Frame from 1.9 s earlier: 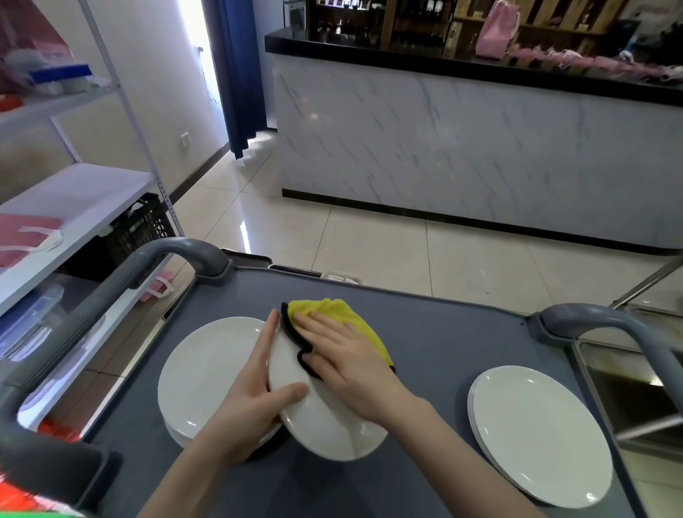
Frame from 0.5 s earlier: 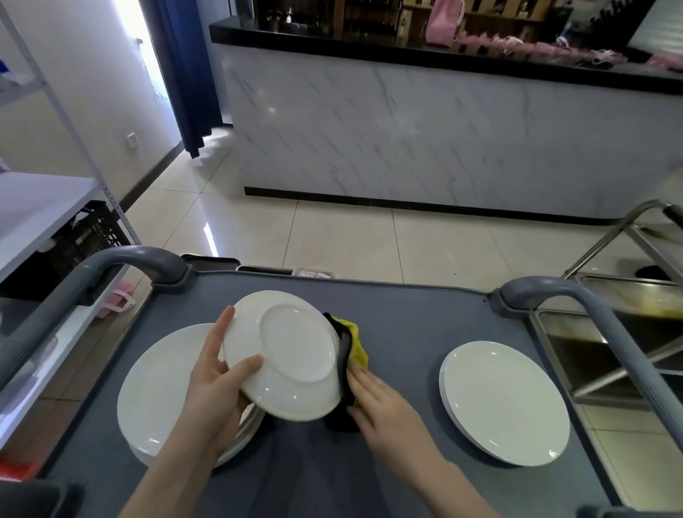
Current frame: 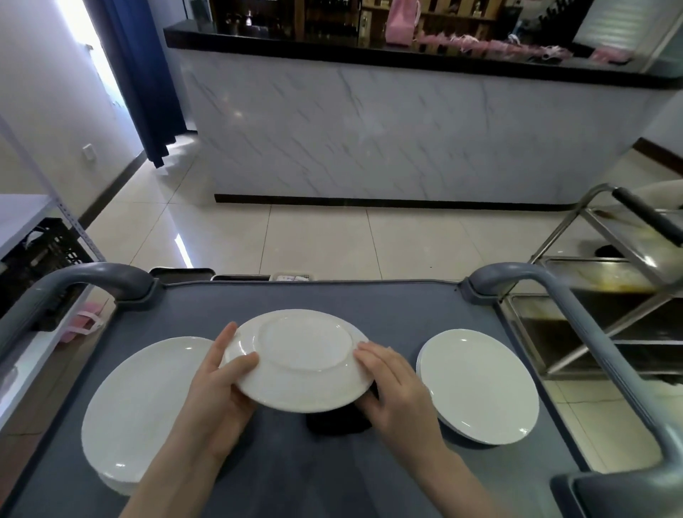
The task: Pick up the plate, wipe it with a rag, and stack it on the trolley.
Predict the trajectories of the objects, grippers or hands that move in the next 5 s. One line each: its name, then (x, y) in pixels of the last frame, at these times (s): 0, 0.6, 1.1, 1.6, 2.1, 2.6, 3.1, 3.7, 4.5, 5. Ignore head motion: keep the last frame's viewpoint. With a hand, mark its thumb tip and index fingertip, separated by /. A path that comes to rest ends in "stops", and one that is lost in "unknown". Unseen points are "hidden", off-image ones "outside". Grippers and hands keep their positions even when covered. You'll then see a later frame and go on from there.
white round plate: (301, 360) (412, 361) (444, 373) (476, 383) (472, 388) (474, 389) (482, 382) stops
white round plate: (156, 408) (156, 408) (156, 408) (156, 408) (156, 408) (156, 408) (156, 408) (156, 408) (198, 403) (239, 385)
left hand: (255, 354)/(241, 321) (348, 338)/(357, 325) (385, 354)/(396, 340) (422, 363)/(438, 346) (426, 368)/(439, 352) (434, 368)/(443, 353) (302, 363)/(317, 356) (131, 419)/(142, 397) (104, 427)/(100, 398) (147, 404)/(148, 382)
right hand: (362, 384)/(358, 353) (477, 357)/(479, 384) (513, 375)/(517, 351) (545, 394)/(551, 393) (544, 396)/(536, 391) (534, 393)/(534, 374) (397, 360)/(388, 344) (242, 380)/(234, 361) (225, 388)/(222, 362) (276, 365)/(271, 343)

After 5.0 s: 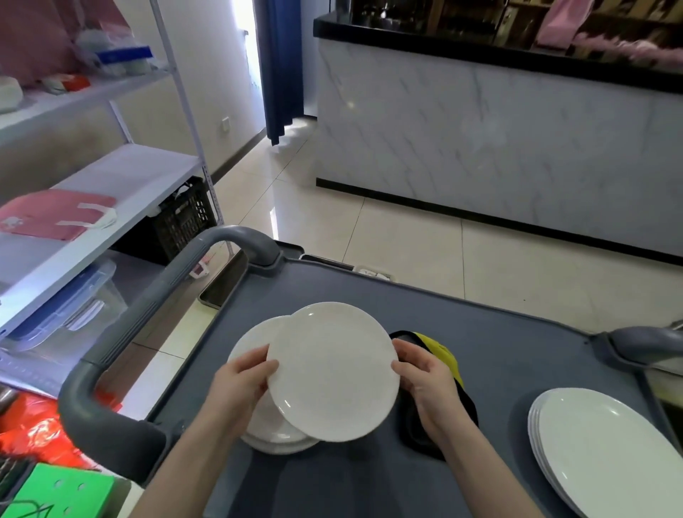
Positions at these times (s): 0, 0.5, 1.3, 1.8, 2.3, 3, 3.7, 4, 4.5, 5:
white round plate: (333, 371) (376, 369) (352, 366) (384, 352) (398, 361) (410, 379) (409, 384) (389, 379) (397, 392) (377, 393)
yellow and black rag: (432, 385) (432, 385) (460, 388) (527, 399) (454, 391) (441, 365) (438, 370) (426, 373) (430, 370) (415, 387)
left hand: (274, 368)/(277, 348) (345, 370)/(340, 332) (323, 369)/(314, 332) (349, 346)/(343, 314) (376, 354)/(369, 315) (400, 373)/(382, 324) (396, 378)/(385, 329) (375, 373)/(365, 328) (381, 382)/(369, 332) (361, 378)/(349, 334)
right hand: (391, 369)/(388, 345) (448, 378)/(444, 347) (476, 392)/(487, 394) (527, 376)/(535, 372) (437, 379)/(439, 331) (426, 356)/(418, 310) (420, 371)/(422, 327) (387, 420)/(367, 374) (416, 379)/(410, 337) (411, 465)/(381, 425)

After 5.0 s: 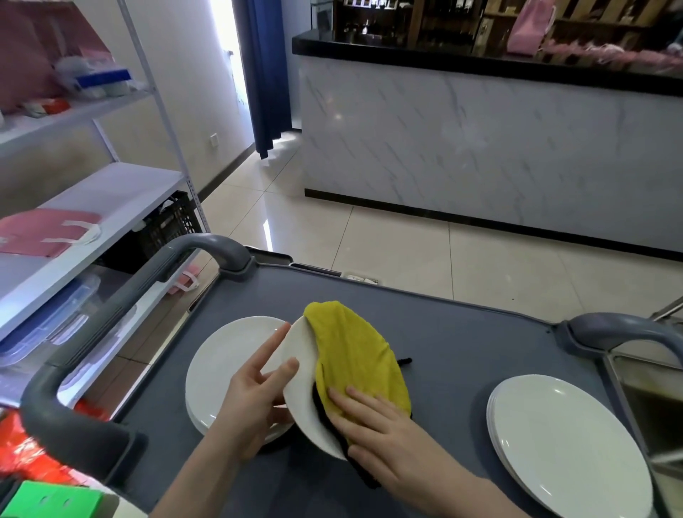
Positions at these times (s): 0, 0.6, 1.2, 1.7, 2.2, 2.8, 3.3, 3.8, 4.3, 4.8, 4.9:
white round plate: (336, 387) (357, 395) (345, 402) (342, 397) (340, 385) (354, 368) (348, 384) (357, 390) (364, 375) (369, 367) (371, 370)
yellow and black rag: (357, 374) (358, 359) (375, 357) (348, 369) (393, 375) (399, 384) (399, 372) (392, 369) (415, 382) (427, 372) (429, 376)
left hand: (300, 365)/(295, 327) (321, 386)/(303, 335) (314, 393)/(307, 339) (300, 382)/(291, 341) (301, 383)/(294, 330) (303, 359)/(304, 319) (317, 363)/(345, 336) (353, 364)/(374, 340) (322, 351)/(334, 351) (333, 350)/(338, 349) (333, 349)/(337, 351)
right hand: (348, 446)/(323, 410) (320, 402)/(302, 363) (371, 405)/(367, 362) (327, 441)/(312, 394) (396, 394)/(377, 364) (401, 354)/(402, 344) (397, 360)/(393, 350) (390, 360)/(378, 350) (414, 361)/(408, 349) (424, 349)/(415, 333) (426, 353)/(418, 340)

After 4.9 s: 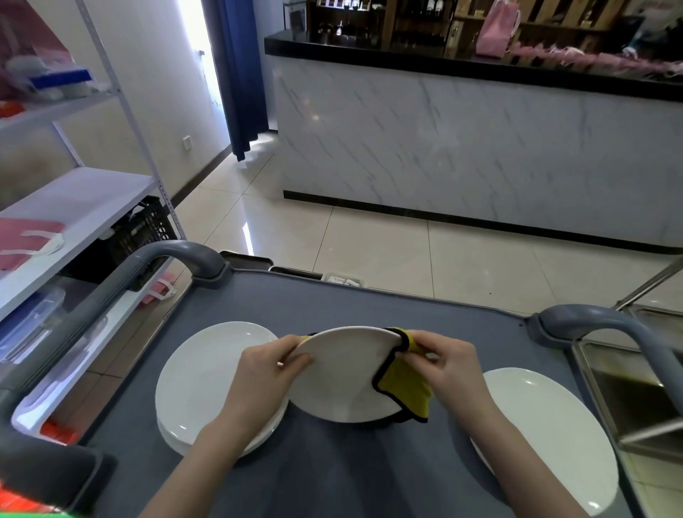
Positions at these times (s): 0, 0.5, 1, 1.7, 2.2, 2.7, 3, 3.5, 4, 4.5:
white round plate: (347, 374) (351, 371) (350, 386) (358, 382) (356, 385) (361, 380) (361, 375) (355, 386) (358, 393) (365, 387)
yellow and black rag: (403, 377) (404, 378) (393, 384) (405, 385) (395, 389) (400, 383) (416, 386) (399, 391) (394, 390) (406, 390)
left hand: (308, 355)/(312, 357) (324, 349)/(324, 347) (358, 344)/(354, 348) (337, 350)/(336, 347) (369, 349)/(368, 352) (356, 351)/(353, 353) (328, 353)/(331, 349) (360, 350)/(360, 350) (369, 360)/(363, 361) (351, 360)/(351, 361)
right hand: (401, 354)/(392, 341) (405, 356)/(395, 339) (393, 363)/(377, 346) (404, 365)/(390, 349) (393, 367)/(380, 350) (395, 365)/(384, 351) (412, 364)/(403, 345) (396, 366)/(387, 350) (393, 371)/(379, 357) (401, 371)/(390, 359)

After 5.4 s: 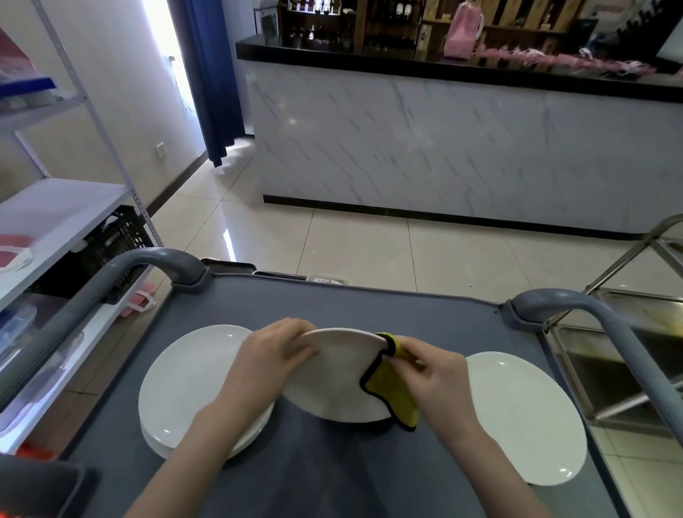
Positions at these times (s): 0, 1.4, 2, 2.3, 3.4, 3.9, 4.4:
white round plate: (340, 375) (315, 386) (290, 369) (300, 368) (284, 358) (317, 353) (410, 352)
yellow and black rag: (391, 382) (356, 392) (350, 379) (336, 378) (353, 373) (354, 383) (354, 383)
left hand: (312, 346)/(314, 344) (291, 393)/(288, 366) (260, 378)/(246, 367) (281, 382)/(263, 367) (249, 365)/(234, 354) (278, 343)/(276, 322) (353, 316)/(352, 316)
right hand: (390, 359)/(381, 342) (363, 404)/(347, 388) (329, 395)/(312, 366) (316, 361)/(302, 332) (339, 405)/(329, 371) (381, 383)/(372, 363) (473, 344)/(463, 342)

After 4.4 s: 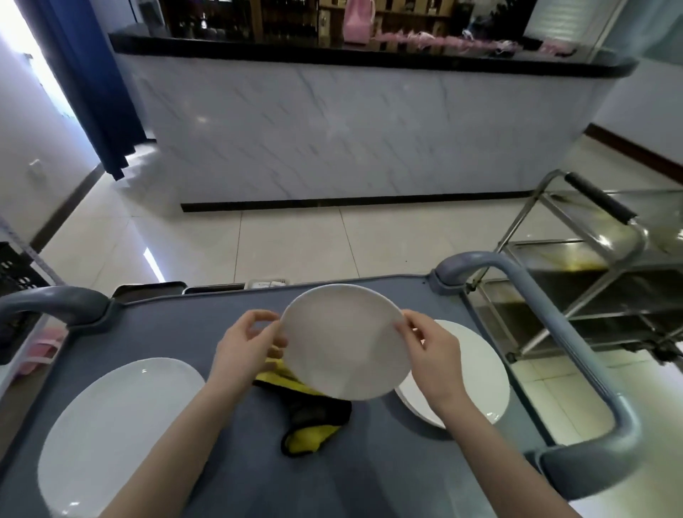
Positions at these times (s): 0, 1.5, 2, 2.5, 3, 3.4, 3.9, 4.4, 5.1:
white round plate: (345, 342) (450, 374) (449, 374) (448, 367) stops
white round plate: (120, 440) (120, 440) (120, 440) (120, 440) (120, 440) (166, 423) (167, 423) (213, 389) (267, 366)
left hand: (280, 319)/(280, 319) (391, 356)/(410, 342) (396, 357)/(407, 361) (296, 364)/(306, 352) (85, 439)/(90, 415) (55, 469)/(59, 435) (66, 457)/(60, 427) (112, 420)/(110, 392) (209, 392)/(189, 355)
right hand: (399, 321)/(388, 321) (513, 377)/(509, 378) (510, 378)/(496, 371) (380, 358)/(370, 345) (211, 398)/(206, 381) (191, 413)/(190, 386) (193, 412)/(185, 387) (243, 381)/(238, 345) (307, 358)/(304, 332)

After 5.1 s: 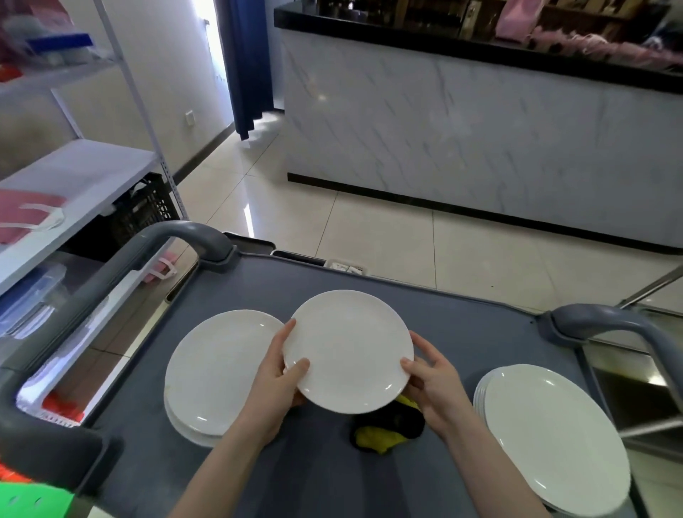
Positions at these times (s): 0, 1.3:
white round plate: (348, 351) (309, 349)
yellow and black rag: (388, 421) (403, 369)
left hand: (306, 360)/(297, 321) (265, 350)/(256, 316)
right hand: (400, 362)/(402, 335) (443, 307)/(435, 322)

